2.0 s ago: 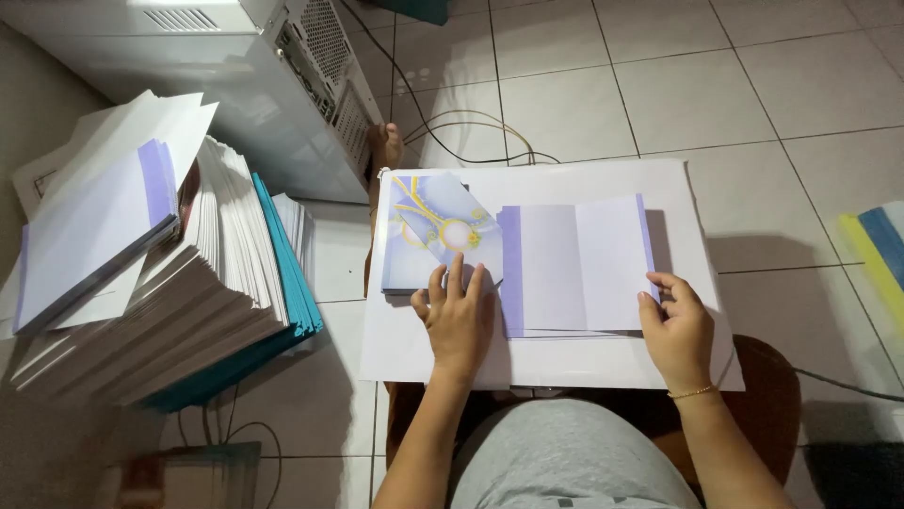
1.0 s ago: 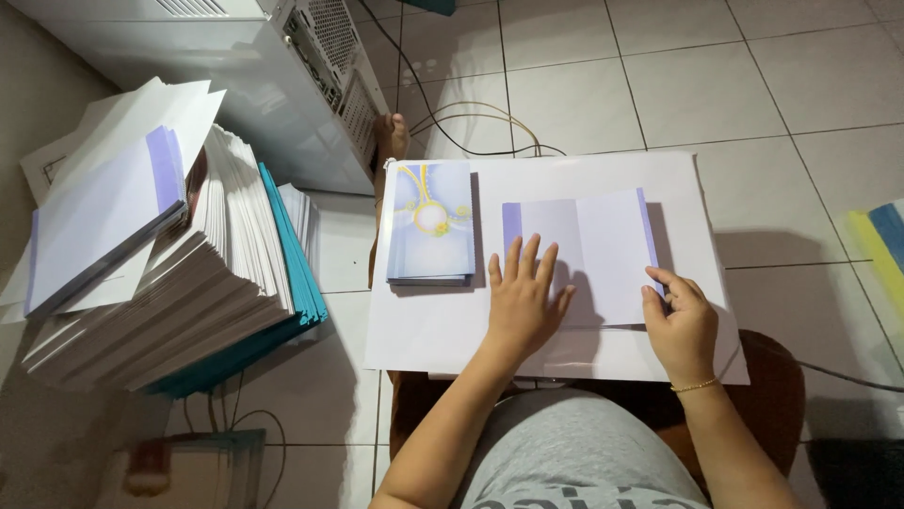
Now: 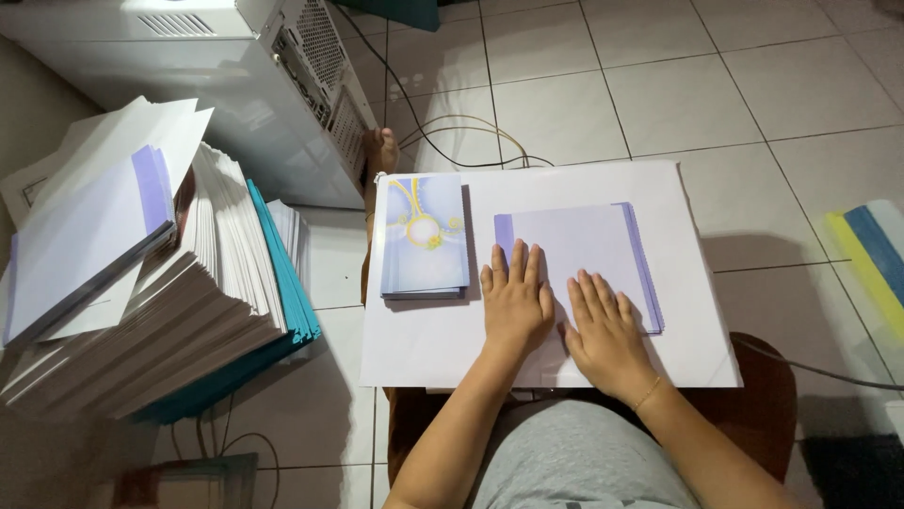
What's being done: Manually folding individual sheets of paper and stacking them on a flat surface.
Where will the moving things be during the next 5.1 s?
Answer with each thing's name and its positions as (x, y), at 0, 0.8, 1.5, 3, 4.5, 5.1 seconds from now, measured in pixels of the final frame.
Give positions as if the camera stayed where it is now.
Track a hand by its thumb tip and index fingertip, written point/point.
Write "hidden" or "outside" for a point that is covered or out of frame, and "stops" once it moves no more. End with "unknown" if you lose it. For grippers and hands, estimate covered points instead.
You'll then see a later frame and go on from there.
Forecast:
right hand: (568, 327)/(570, 283) (542, 225)/(552, 194) (603, 340)/(620, 299) (553, 242)/(564, 209) (563, 313)/(568, 274) (568, 328)/(575, 288)

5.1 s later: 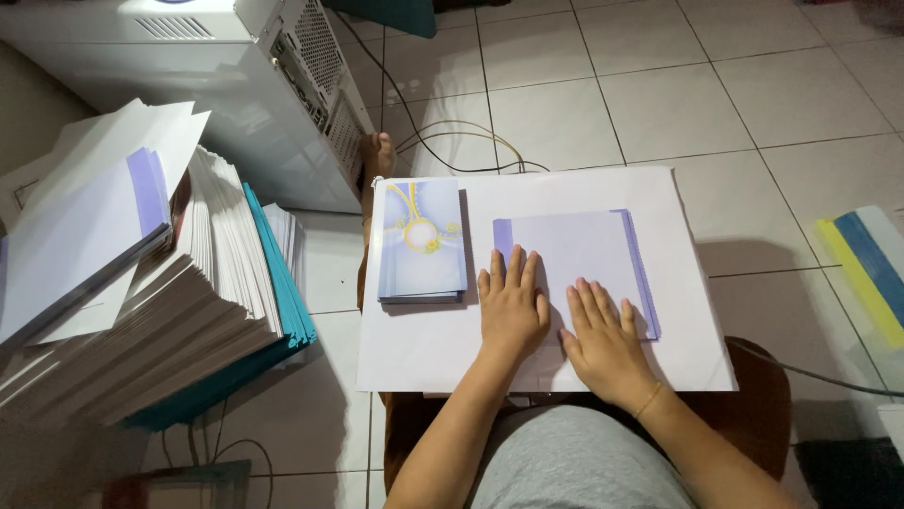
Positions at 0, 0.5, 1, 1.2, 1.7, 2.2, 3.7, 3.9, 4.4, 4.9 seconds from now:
left hand: (539, 296)/(533, 255) (539, 295)/(534, 255) (560, 292)/(523, 257) (587, 290)/(557, 256) (614, 301)/(602, 261) (548, 335)/(526, 291) (592, 249)/(566, 214) (599, 268)/(575, 230) (522, 340)/(506, 299) (591, 237)/(567, 205)
right hand: (563, 332)/(569, 292) (552, 286)/(567, 252) (614, 324)/(640, 287) stops

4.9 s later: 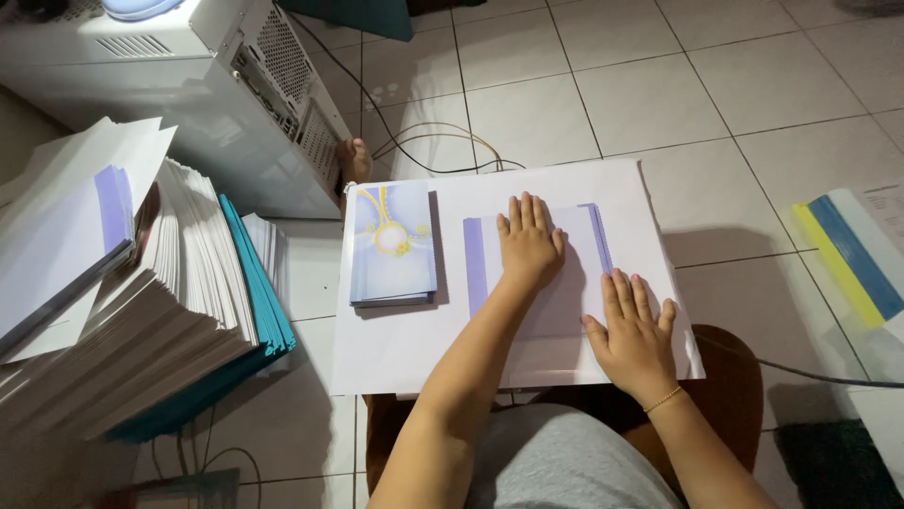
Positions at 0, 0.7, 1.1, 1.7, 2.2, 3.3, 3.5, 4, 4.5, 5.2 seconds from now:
left hand: (559, 231)/(536, 201) (500, 337)/(482, 297) (563, 272)/(540, 236) (518, 332)/(501, 290) (562, 277)/(541, 238) (500, 304)/(477, 270) (507, 312)/(490, 269) (533, 315)/(490, 271) (530, 318)/(512, 276) (504, 319)/(479, 286)
right hand: (586, 318)/(604, 279) (583, 318)/(602, 280) (585, 317)/(604, 280) (583, 316)/(603, 279) (587, 317)/(605, 275) (584, 312)/(603, 277) (583, 309)/(602, 276) (544, 312)/(582, 274) (538, 315)/(553, 276) (538, 309)/(573, 274)

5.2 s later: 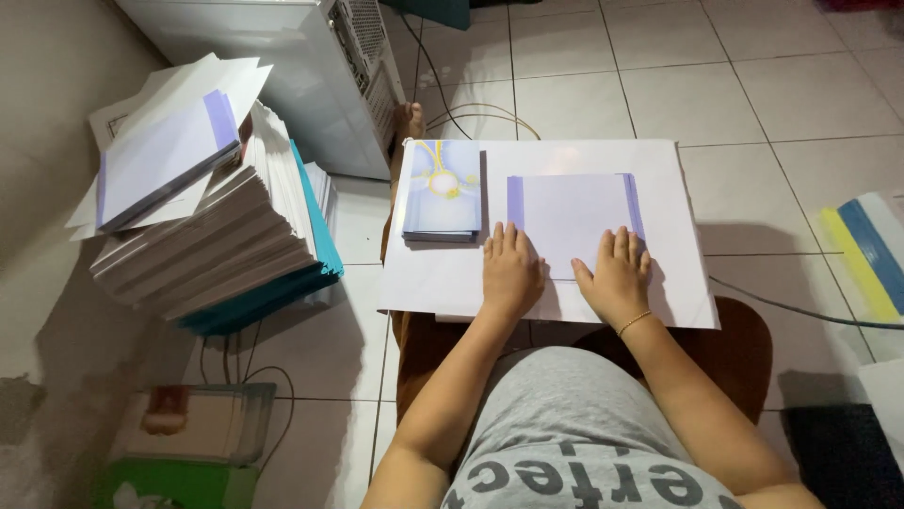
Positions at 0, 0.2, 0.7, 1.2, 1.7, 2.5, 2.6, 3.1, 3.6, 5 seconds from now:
lavender folding card with gold ornament cover: (442, 187) (442, 187) (448, 190) (565, 189) (586, 206) (575, 226) stops
left hand: (541, 264)/(521, 233) (479, 244)/(461, 218) (458, 246)/(423, 222) (548, 237)/(533, 210) (530, 232)/(524, 209) (545, 239)/(529, 209) stops
right hand: (574, 261)/(609, 235) (516, 245)/(524, 218) (478, 226)/(495, 206) (527, 259)/(526, 241) (628, 256)/(649, 223) (619, 271)/(602, 251) (593, 263)/(594, 241) (556, 218)/(575, 193) (605, 289)/(628, 260) (553, 231)/(569, 204)

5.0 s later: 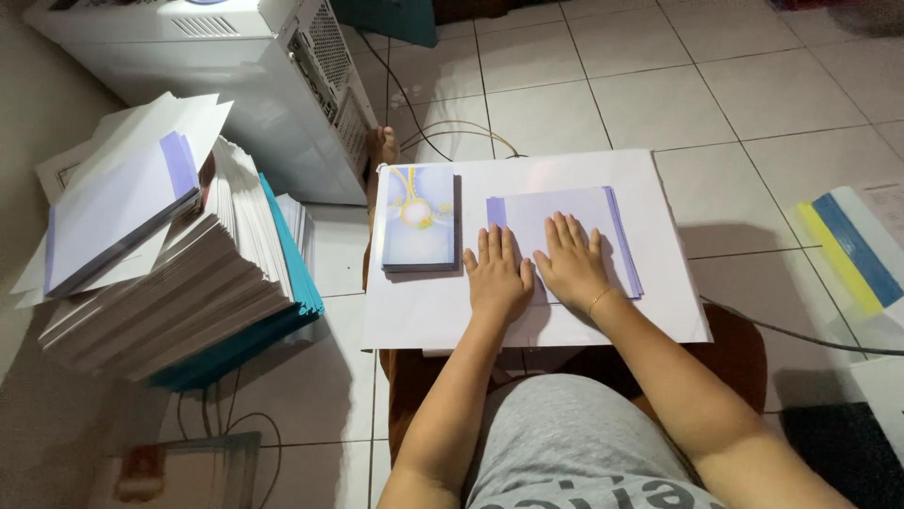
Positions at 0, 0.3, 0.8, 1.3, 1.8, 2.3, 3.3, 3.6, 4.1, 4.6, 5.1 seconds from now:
right hand: (535, 251)/(548, 221) (531, 223)/(546, 196) (604, 309)/(623, 277) (532, 226)/(546, 200) (558, 298)/(573, 263) (550, 290)/(564, 258) (592, 303)/(618, 275) (531, 237)/(546, 212) (555, 302)/(568, 268) (551, 299)/(561, 265) (536, 262)/(549, 230)

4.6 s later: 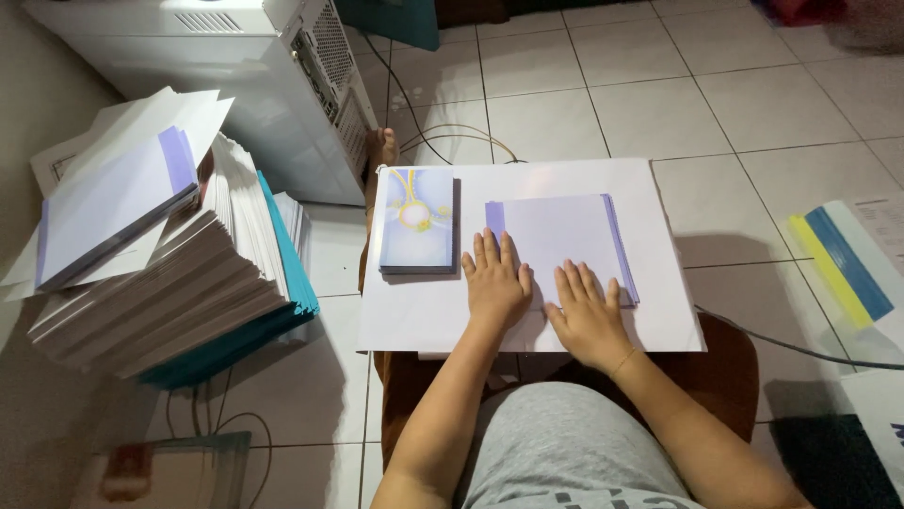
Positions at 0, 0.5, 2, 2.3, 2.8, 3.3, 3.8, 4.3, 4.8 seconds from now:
left hand: (525, 265)/(504, 235) (525, 267)/(504, 236) (541, 263)/(504, 235) (561, 276)/(528, 247) (590, 229)/(568, 200) (522, 289)/(497, 257) (584, 242)/(565, 211) (562, 304)/(550, 265) (572, 287)/(554, 252)
right hand: (547, 304)/(557, 271) (533, 267)/(546, 236) (597, 288)/(616, 262) (592, 290)/(614, 261) (599, 295)/(615, 260) (588, 295)/(614, 262) (591, 304)/(613, 262) (587, 299)/(613, 264) (589, 297)/(613, 263)

